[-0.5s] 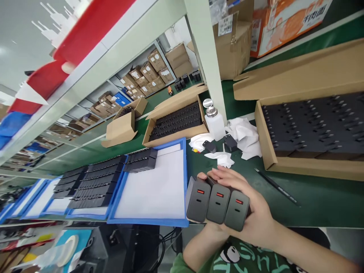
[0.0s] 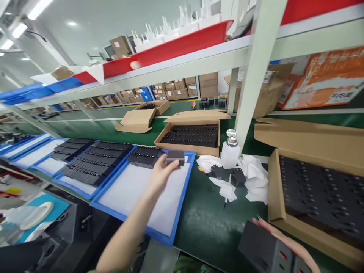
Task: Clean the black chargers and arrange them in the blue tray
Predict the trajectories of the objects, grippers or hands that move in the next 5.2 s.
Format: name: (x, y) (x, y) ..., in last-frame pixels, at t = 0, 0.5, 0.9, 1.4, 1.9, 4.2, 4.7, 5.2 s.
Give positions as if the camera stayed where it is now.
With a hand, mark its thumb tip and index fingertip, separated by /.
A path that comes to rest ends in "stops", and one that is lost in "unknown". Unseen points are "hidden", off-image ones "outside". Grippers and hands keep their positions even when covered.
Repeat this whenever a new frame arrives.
pair of black chargers: (266, 263) outside outside outside outside hidden hidden hidden
single black charger: (175, 159) (194, 165) (221, 206) (221, 206) (221, 206) hidden hidden hidden
left hand: (173, 154)/(174, 154) (195, 172)/(196, 164) (221, 225)/(220, 191) outside/(277, 247) outside/(276, 254) (282, 231)/(270, 206) (158, 188)/(152, 180) (137, 154)/(136, 154)

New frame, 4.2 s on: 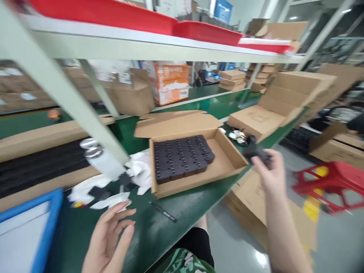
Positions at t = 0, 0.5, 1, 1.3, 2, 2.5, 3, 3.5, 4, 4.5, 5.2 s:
row of black chargers: outside outside outside outside outside (118, 264) (122, 260) (115, 265) stops
white wiping cloth: (112, 200) (112, 200) (112, 200) (112, 200) (112, 200) (112, 200) (112, 200) (111, 209) (99, 148) (124, 142) (125, 138)
white dispenser bottle with metal cap: (104, 162) (104, 162) (104, 162) (104, 162) (104, 162) (104, 162) (104, 162) (104, 162) (109, 166) (105, 152) (107, 146)
left hand: (131, 218)/(127, 202) outside outside outside outside outside/(92, 252) outside/(95, 254) (44, 272)/(50, 258) (111, 166)/(105, 158) (105, 159)/(101, 148) (106, 158)/(100, 146)

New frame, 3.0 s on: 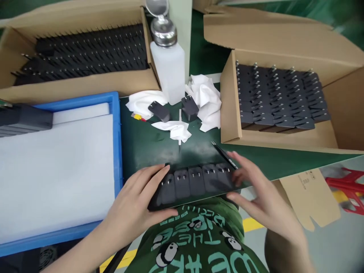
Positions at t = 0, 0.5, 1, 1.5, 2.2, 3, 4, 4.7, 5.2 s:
white wiping cloth: (175, 130) (170, 132) (164, 16) (204, 22) (212, 8) (248, 180) (219, 182) (181, 185) (179, 195)
white dispenser bottle with metal cap: (168, 65) (168, 65) (168, 72) (177, 24) (181, 9) (169, 79) stops
left hand: (172, 204)/(166, 169) (125, 168)/(128, 160) (175, 72)/(165, 54) (184, 42)/(176, 6) (188, 38)/outside (158, 186)/(138, 100) (162, 203)/(159, 161) (167, 191)/(172, 165) (169, 195)/(173, 168)
right hand: (231, 189)/(234, 156) (178, 132)/(178, 135) (164, 25)/(168, 22) outside outside (253, 196)/(263, 200) (212, 203)/(201, 192) (178, 211)/(168, 197) (186, 213)/(174, 200)

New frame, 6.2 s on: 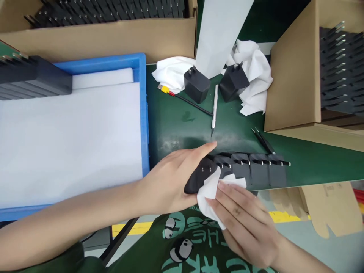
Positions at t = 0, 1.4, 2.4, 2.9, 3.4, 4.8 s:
row of black chargers: (237, 172) (229, 173) (234, 176) (229, 175) (226, 174) (224, 172)
white wiping cloth: (212, 194) (230, 184) (241, 122) stops
black tweezers: (264, 141) (264, 141) (264, 141) (264, 163) (264, 216) (250, 215)
left hand: (203, 191)/(218, 144) (188, 195)/(203, 135) (201, 191)/(209, 147) (194, 200)/(192, 148) (191, 193)/(192, 148) (192, 192)/(194, 147)
right hand: (229, 217)/(208, 200) (229, 208)/(216, 194) (312, 158)/(303, 145) unknown

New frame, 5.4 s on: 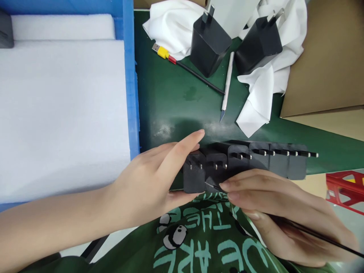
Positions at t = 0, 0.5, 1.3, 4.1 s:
black tweezers: (282, 219) (283, 219) (277, 233) (291, 248)
right hand: (244, 206)/(233, 200) (244, 208)/(235, 201) (238, 216)/(224, 216) (241, 217)/(231, 220)

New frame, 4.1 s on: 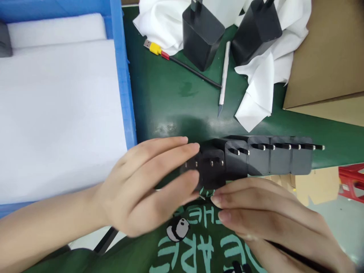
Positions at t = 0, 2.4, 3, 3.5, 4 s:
row of black chargers: (246, 159) (246, 159) (246, 159) (246, 159) (271, 162)
black tweezers: (287, 249) (306, 240) hidden hidden outside
right hand: (238, 214)/(227, 218) (293, 242)/(267, 229) unknown

